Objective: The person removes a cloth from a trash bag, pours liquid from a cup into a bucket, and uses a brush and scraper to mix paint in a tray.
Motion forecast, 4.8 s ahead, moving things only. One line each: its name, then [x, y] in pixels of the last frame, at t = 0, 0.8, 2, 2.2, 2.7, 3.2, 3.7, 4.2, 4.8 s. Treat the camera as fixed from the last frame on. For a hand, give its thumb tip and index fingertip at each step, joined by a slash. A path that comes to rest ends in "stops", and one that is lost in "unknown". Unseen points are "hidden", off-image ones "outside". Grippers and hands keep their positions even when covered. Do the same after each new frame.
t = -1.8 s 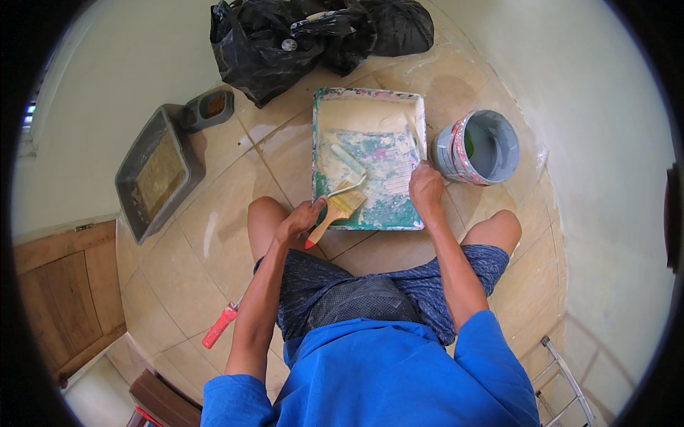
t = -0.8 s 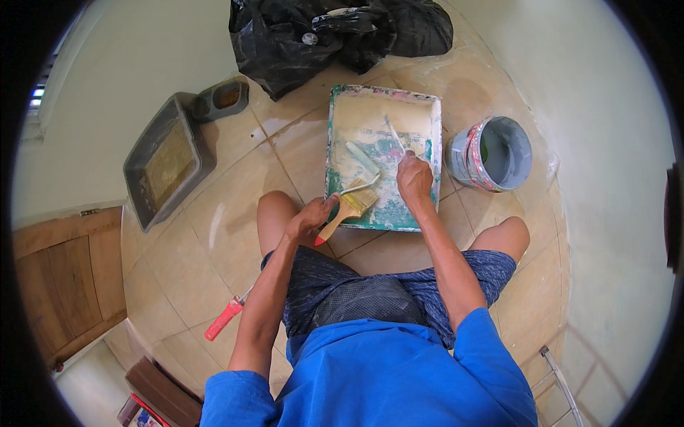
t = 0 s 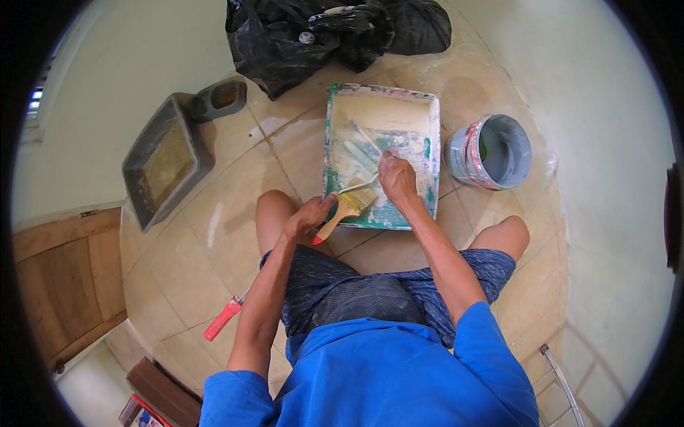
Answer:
thin paint-covered scraper: [370, 142] [421, 138] [420, 146] [425, 147] [403, 142] [373, 140] [378, 132] [381, 134] [412, 139]
right hand: [389, 158]/[389, 160] [427, 163]/[426, 168] [432, 168]/[432, 174] [432, 170]/[432, 176] [408, 164]/[407, 167] [389, 159]/[389, 161] [387, 152]/[386, 154] [394, 154]/[392, 156] [420, 162]/[419, 167]

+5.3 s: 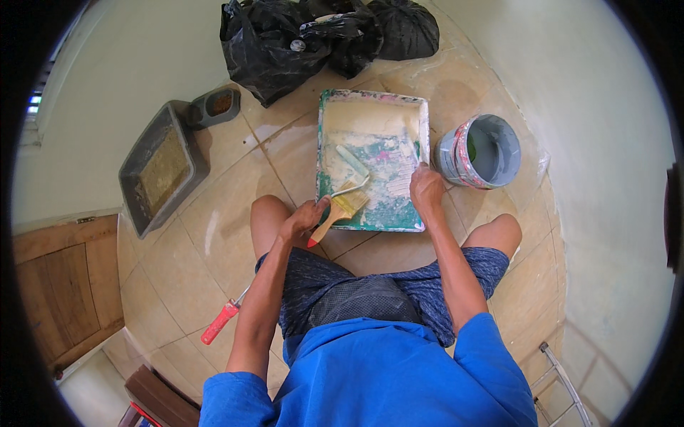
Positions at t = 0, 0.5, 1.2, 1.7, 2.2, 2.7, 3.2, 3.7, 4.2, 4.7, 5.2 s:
thin paint-covered scraper: [414, 146] [426, 139] [376, 146] [358, 145] [359, 138] [383, 145] [392, 143] [408, 148] [423, 146] [404, 146] [382, 143]
right hand: [420, 168]/[420, 173] [426, 165]/[427, 170] [385, 164]/[387, 168] [373, 163]/[375, 166] [372, 156]/[373, 159] [397, 162]/[397, 165] [406, 158]/[406, 162] [423, 163]/[425, 165] [426, 168]/[426, 173] [418, 165]/[418, 170] [396, 163]/[396, 163]

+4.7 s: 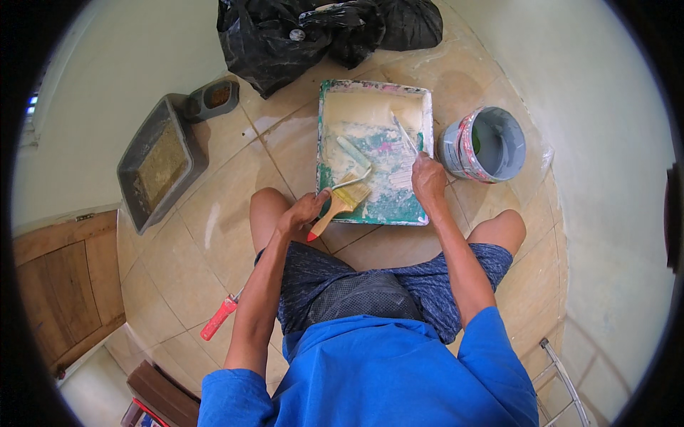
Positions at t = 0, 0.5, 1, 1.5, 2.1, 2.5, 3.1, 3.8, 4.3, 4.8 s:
thin paint-covered scraper: [407, 138] [384, 135] [359, 134] [367, 125] [360, 131] [403, 134] [406, 141] [403, 141] [376, 130] [371, 125]
right hand: [421, 158]/[421, 163] [398, 155]/[399, 155] [378, 151]/[378, 151] [377, 144]/[376, 146] [375, 148]/[375, 151] [416, 153]/[416, 158] [415, 160]/[416, 164] [409, 161]/[409, 164] [387, 147]/[387, 152] [385, 143]/[385, 147]

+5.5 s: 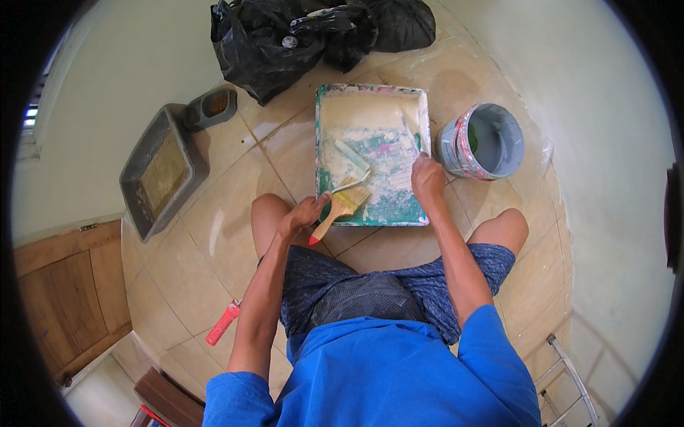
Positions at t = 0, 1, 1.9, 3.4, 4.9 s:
thin paint-covered scraper: [411, 137] [409, 175] [406, 185] [406, 185] [417, 172]
green plastic cup: [472, 139] [472, 139] [476, 133] [433, 70] [483, 151]
right hand: [419, 157]/[420, 161] [413, 206]/[416, 205] [485, 132]/[488, 132] [447, 60]/[452, 62] [420, 202]/[423, 204]

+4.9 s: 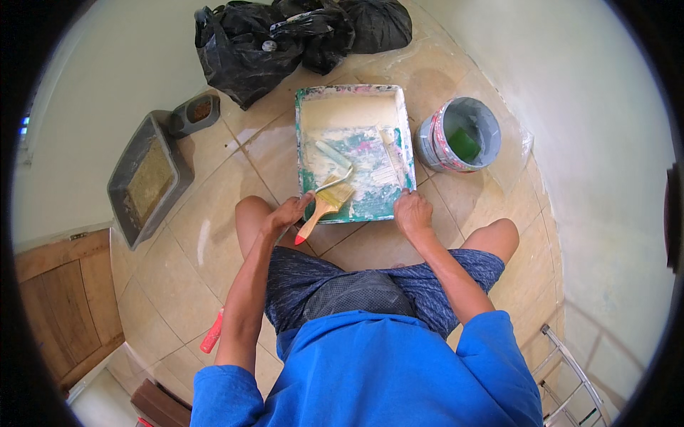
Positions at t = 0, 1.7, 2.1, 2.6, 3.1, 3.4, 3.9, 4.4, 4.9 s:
thin paint-covered scraper: [397, 168] [331, 137] [334, 134] [381, 139] [397, 132] [376, 135] [383, 132] [380, 132] [356, 133]
right hand: [401, 197]/[405, 199] [351, 152]/[353, 154] [351, 149]/[353, 152] [392, 160]/[397, 148] [406, 153]/[406, 158] [394, 159]/[394, 155] [393, 154]/[392, 153] [386, 158]/[386, 155] [369, 156]/[369, 153]

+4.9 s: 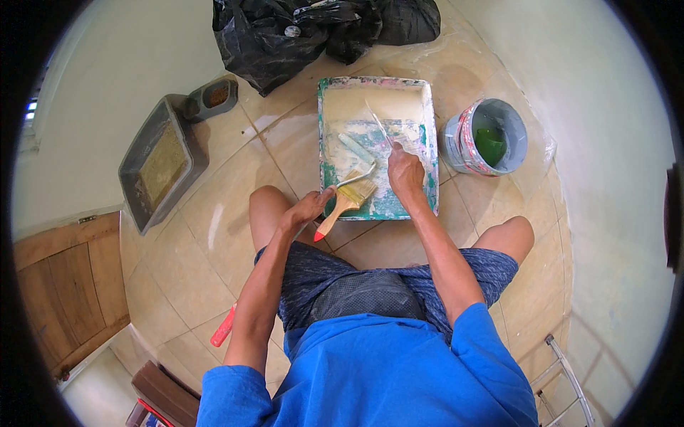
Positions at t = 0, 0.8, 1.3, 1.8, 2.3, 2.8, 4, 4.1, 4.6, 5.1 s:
thin paint-covered scraper: [383, 128] [362, 125] [422, 123] [402, 129] [382, 132] [411, 133] [405, 135] [409, 133] [400, 130] [391, 130]
left hand: [335, 187]/[329, 198] [335, 185]/[326, 203] [335, 186]/[327, 201] [335, 185]/[325, 202] [332, 186]/[326, 202] [334, 184]/[332, 209] [343, 195]/[341, 212] [343, 195]/[341, 212] [340, 192]/[339, 213] [340, 192]/[339, 207]
right hand: [395, 153]/[393, 149] [379, 142]/[378, 142] [428, 153]/[427, 151] [405, 156]/[405, 151] [399, 151]/[397, 149] [423, 143]/[430, 142] [421, 154]/[419, 148] [424, 154]/[422, 147] [411, 155]/[410, 145] [406, 153]/[403, 141]

